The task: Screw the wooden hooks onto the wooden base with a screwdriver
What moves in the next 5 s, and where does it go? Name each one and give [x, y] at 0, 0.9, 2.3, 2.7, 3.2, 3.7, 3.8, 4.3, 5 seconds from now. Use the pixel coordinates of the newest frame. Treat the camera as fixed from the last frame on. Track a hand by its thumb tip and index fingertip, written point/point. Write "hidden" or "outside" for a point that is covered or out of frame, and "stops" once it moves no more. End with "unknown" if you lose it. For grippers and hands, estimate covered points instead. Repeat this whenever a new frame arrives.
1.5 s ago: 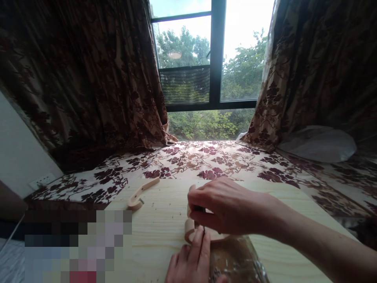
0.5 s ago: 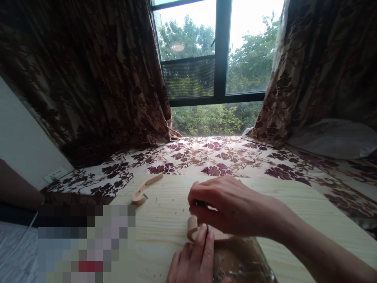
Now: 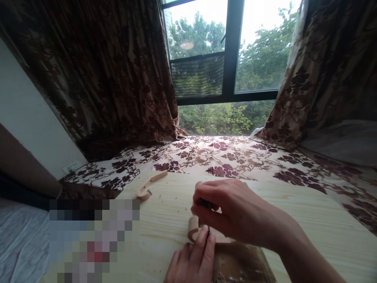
left hand: [221, 271]/[211, 234] [224, 282]/[211, 236] stops
right hand: [196, 208]/[211, 215] [204, 202]/[203, 207] [205, 211]/[202, 210] [205, 205]/[207, 206] [202, 198]/[206, 201] [203, 204]/[206, 206] [205, 207]/[204, 210] [206, 199]/[203, 201] [207, 196]/[212, 204]

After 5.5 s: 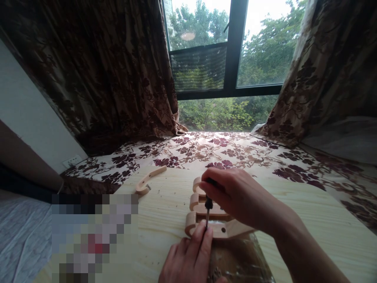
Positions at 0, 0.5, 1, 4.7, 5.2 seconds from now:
left hand: [217, 271]/[208, 231] [221, 277]/[209, 231] [220, 275]/[209, 230] [203, 256]/[209, 230] [203, 255]/[208, 230]

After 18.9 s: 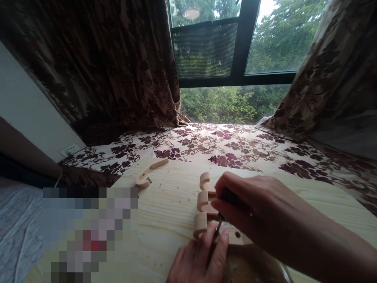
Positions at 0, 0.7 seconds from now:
right hand: [217, 203]/[233, 211] [214, 191]/[228, 198]

